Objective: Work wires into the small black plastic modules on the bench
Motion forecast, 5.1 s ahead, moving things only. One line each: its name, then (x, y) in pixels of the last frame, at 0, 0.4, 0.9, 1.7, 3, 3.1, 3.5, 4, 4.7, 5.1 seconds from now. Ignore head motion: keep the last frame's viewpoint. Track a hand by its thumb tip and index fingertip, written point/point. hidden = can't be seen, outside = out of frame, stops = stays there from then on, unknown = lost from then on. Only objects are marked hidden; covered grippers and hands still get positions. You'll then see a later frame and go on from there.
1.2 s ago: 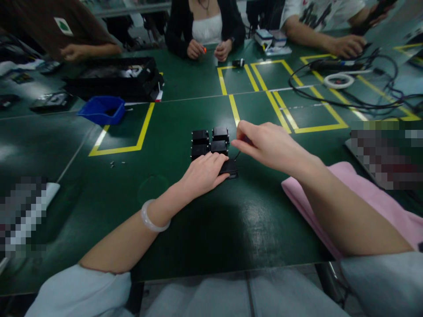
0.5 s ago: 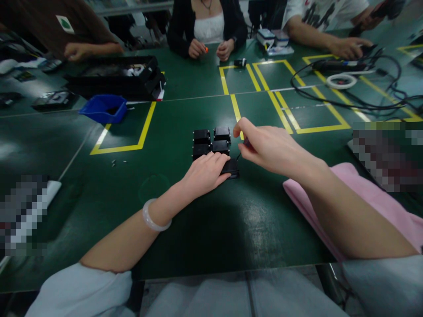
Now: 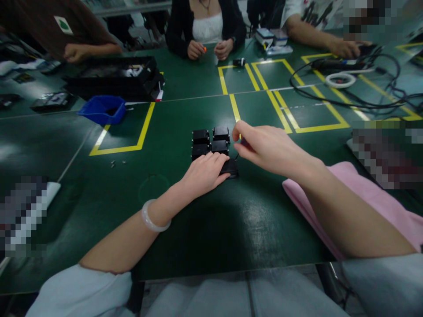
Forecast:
right hand: (237, 145)/(236, 140) (238, 144)/(236, 137) (237, 143)/(239, 139) (238, 146)/(235, 139) (242, 141)/(236, 134) (239, 140)/(238, 137) (239, 141)/(237, 135) (236, 144)/(237, 140) (242, 140)/(237, 130) (242, 139)/(237, 132)

